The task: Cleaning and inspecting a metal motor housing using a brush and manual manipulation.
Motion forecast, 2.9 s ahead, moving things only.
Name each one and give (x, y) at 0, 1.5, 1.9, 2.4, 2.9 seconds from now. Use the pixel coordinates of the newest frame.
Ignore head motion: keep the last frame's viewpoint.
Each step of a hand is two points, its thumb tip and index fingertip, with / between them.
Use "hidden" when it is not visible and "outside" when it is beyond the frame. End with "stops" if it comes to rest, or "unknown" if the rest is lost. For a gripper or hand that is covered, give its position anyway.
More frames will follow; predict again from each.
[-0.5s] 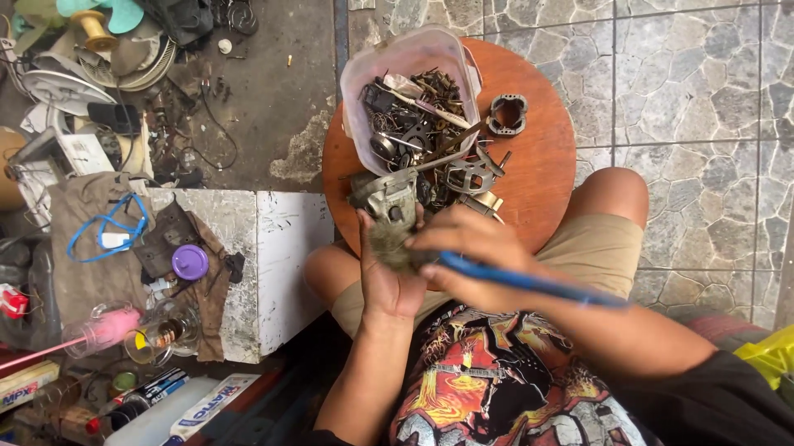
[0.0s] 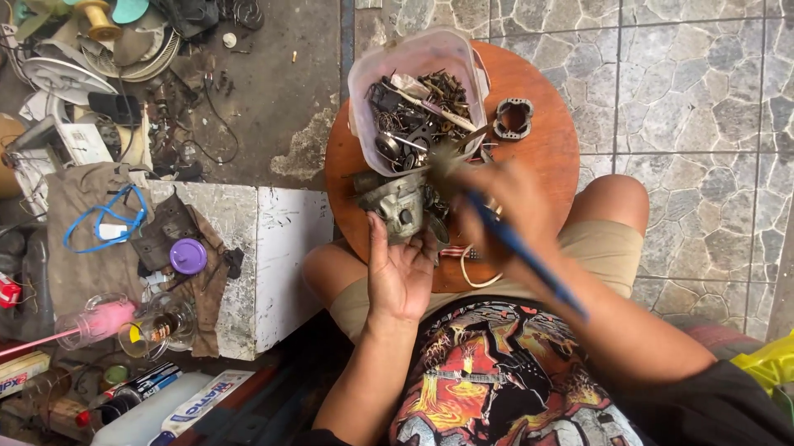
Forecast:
blue-handled brush: (510, 239) (520, 227) (560, 224) (555, 226) (543, 206)
grey metal motor housing: (399, 207) (385, 207) (388, 227) (411, 234) (399, 236)
left hand: (367, 212)/(401, 210) (400, 217)/(369, 206) (419, 242)/(358, 209) (416, 250)/(399, 223) (415, 267)/(372, 213)
right hand: (459, 206)/(451, 180) (477, 197)/(476, 158) (476, 191)/(478, 160) (468, 194)/(460, 164) (459, 217)/(452, 193)

